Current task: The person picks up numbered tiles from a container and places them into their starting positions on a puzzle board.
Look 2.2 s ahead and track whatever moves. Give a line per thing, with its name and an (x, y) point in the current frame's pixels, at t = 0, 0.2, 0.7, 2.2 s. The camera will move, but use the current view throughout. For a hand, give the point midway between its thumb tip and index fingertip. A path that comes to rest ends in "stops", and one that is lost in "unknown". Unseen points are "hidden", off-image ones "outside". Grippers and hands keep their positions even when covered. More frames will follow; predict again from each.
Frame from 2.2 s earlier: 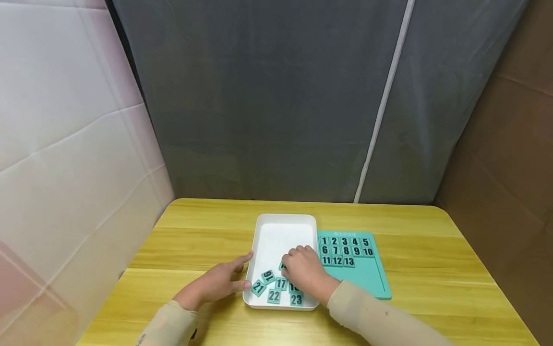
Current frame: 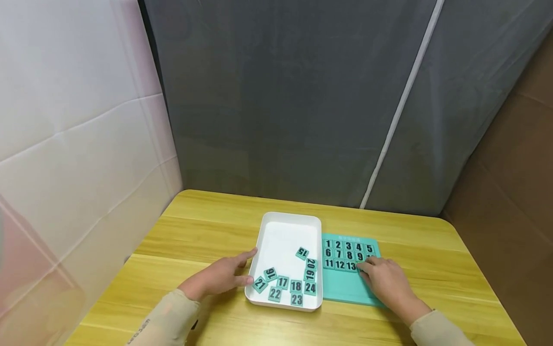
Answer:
right hand: (345, 268) (345, 268) (344, 265) (289, 251)

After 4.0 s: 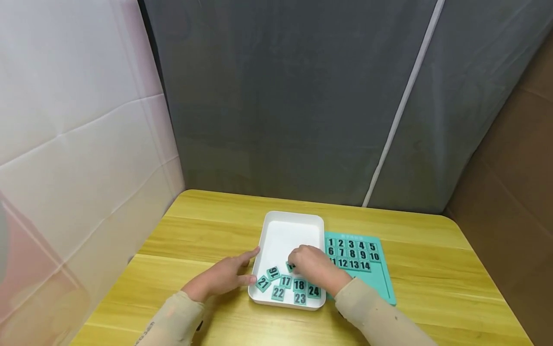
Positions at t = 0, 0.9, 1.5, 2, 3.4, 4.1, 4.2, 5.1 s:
teal number tile 15: (292, 266) (373, 258) (370, 264) (368, 262) (371, 264) (373, 272) (375, 274) (378, 268)
right hand: (279, 268) (356, 259) (354, 264) (352, 264) (355, 263) (355, 271) (357, 273) (362, 268)

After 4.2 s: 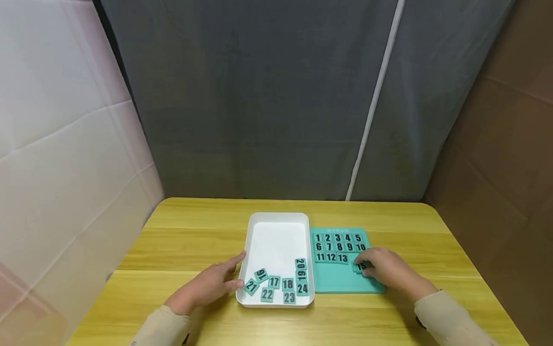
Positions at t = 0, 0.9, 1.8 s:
right hand: (344, 266) (349, 261) (322, 249)

